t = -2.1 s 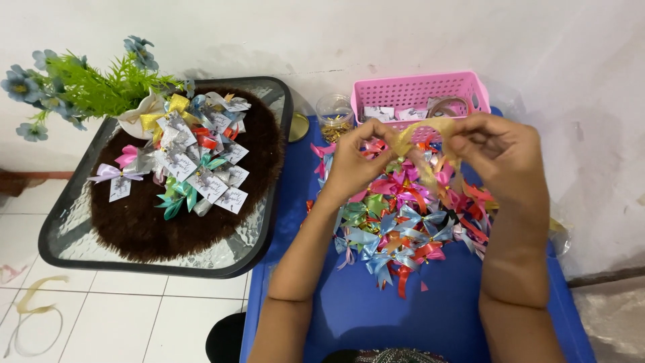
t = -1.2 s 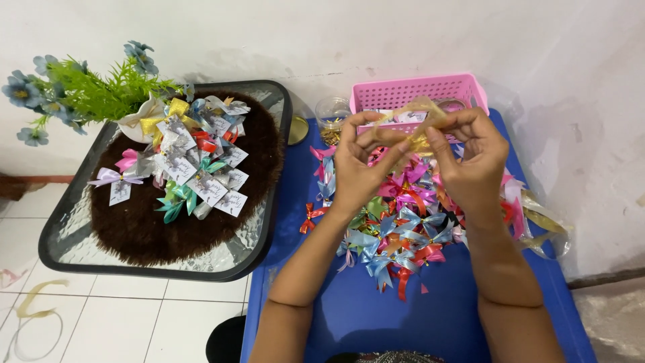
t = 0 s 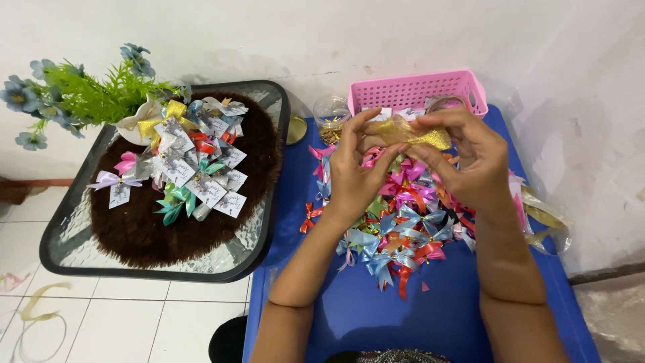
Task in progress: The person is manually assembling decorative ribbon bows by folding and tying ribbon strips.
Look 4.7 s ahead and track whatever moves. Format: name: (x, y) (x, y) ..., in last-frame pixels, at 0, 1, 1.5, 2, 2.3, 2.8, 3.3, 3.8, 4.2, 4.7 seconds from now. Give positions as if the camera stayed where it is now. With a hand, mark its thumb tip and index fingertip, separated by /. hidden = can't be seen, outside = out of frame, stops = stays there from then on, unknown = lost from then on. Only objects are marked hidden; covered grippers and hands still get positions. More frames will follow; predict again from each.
left hand: (400, 147)/(374, 111) (413, 151)/(406, 133) (408, 145)/(403, 132) (405, 142)/(399, 135) (404, 140)/(397, 130) (400, 139)/(392, 133) (410, 141)/(405, 129) (409, 147)/(404, 135) (403, 141)/(399, 134) (402, 137)/(398, 129)
right hand: (415, 150)/(420, 120) (421, 139)/(432, 117) (417, 143)/(431, 105) (415, 136)/(423, 118) (406, 144)/(418, 134) (405, 154)/(441, 91) (410, 138)/(433, 99) (411, 137)/(412, 131) (420, 136)/(439, 107) (412, 142)/(424, 115)

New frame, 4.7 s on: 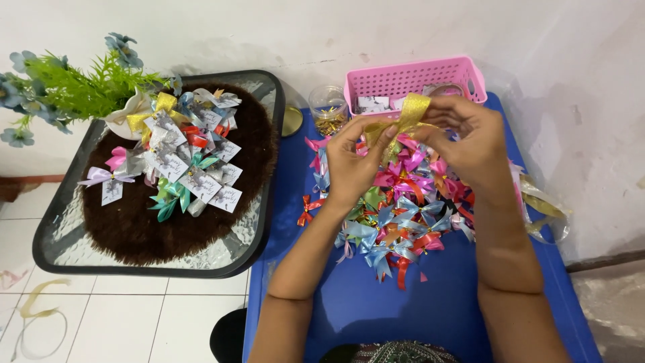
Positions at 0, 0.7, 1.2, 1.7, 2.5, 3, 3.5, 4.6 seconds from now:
gold ribbon: (399, 123) (399, 125) (385, 118) (350, 108) (349, 108) (335, 104) (375, 111) (385, 128)
gold twist tie: hidden hidden hidden hidden hidden hidden (410, 132) (383, 126)
left hand: (398, 128)/(394, 119) (395, 132)/(395, 125) (380, 123)/(378, 116) (345, 113)/(339, 109) (347, 110)/(343, 106) (328, 113)/(325, 109) (363, 128)/(362, 122) (375, 130)/(379, 126)
right hand: (409, 132)/(421, 104) (409, 122)/(415, 117) (430, 108)/(430, 92) (325, 118)/(316, 94) (317, 101)/(321, 102) (351, 78)/(344, 67) (419, 126)/(425, 128) (395, 130)/(387, 125)

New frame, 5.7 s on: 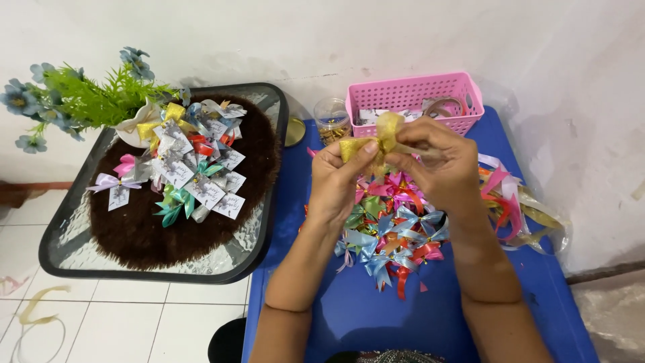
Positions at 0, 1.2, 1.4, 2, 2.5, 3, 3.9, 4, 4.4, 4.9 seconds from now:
gold ribbon: (379, 143) (399, 157) (410, 166) (409, 167) (420, 172) (425, 183) (410, 160) (408, 159) (402, 155) (397, 147)
gold twist tie: (384, 147) (401, 157) (411, 163) (412, 164) (419, 167) (427, 173) (409, 154) (406, 152) (400, 145) (390, 141)
left hand: (377, 143)/(372, 143) (399, 157)/(402, 157) (400, 164)/(401, 163) (406, 173)/(407, 161) (414, 179)/(410, 169) (422, 188)/(424, 181) (411, 167)/(410, 150) (409, 165)/(406, 148) (407, 160)/(399, 148) (400, 151)/(390, 142)
right hand: (383, 156)/(396, 144) (399, 160)/(399, 149) (422, 173)/(420, 156) (411, 166)/(415, 160) (430, 160)/(416, 166) (431, 169)/(434, 148) (417, 159)/(422, 145) (414, 157)/(420, 145) (406, 163)/(420, 110) (405, 142)/(445, 88)

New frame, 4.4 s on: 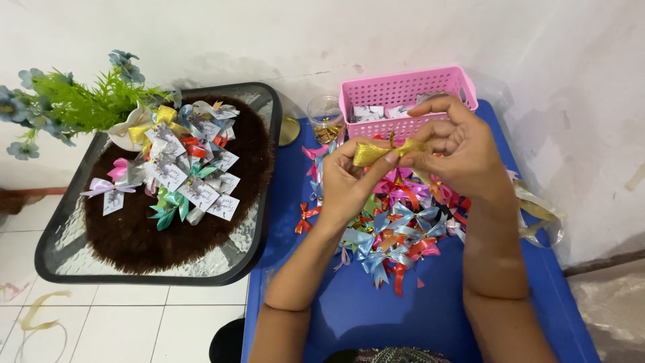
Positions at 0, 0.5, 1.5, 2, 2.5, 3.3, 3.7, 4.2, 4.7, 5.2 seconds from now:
gold ribbon: (395, 152) (389, 145) (373, 143) (392, 143) (386, 140) (381, 139) (364, 139) (379, 145) (382, 142) (387, 148)
gold twist tie: (392, 142) (382, 139) (372, 135) (386, 133) (382, 129) (377, 128) (356, 130) (373, 137) (376, 134) (385, 143)
left hand: (399, 157)/(392, 145) (392, 149)/(383, 140) (383, 142)/(375, 135) (401, 149)/(388, 133) (391, 145)/(382, 126) (392, 146)/(383, 134) (375, 136)/(369, 137) (388, 146)/(379, 140) (389, 149)/(378, 138) (388, 152)/(383, 144)
right hand: (398, 161)/(412, 107) (397, 139)/(436, 84) (384, 158)/(391, 146) (402, 129)/(405, 125) (390, 140)/(400, 131) (389, 138)/(393, 134) (370, 159)/(386, 132) (381, 150)/(387, 127) (396, 134)/(405, 136) (387, 154)/(397, 117)

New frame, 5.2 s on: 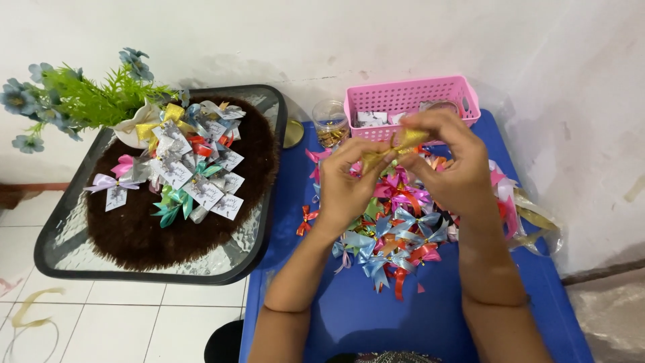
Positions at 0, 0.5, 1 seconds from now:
left hand: (394, 156)/(390, 147) (405, 171)/(404, 161) (375, 157)/(379, 149)
right hand: (394, 157)/(405, 121) (395, 144)/(401, 150) (397, 140)/(385, 160)

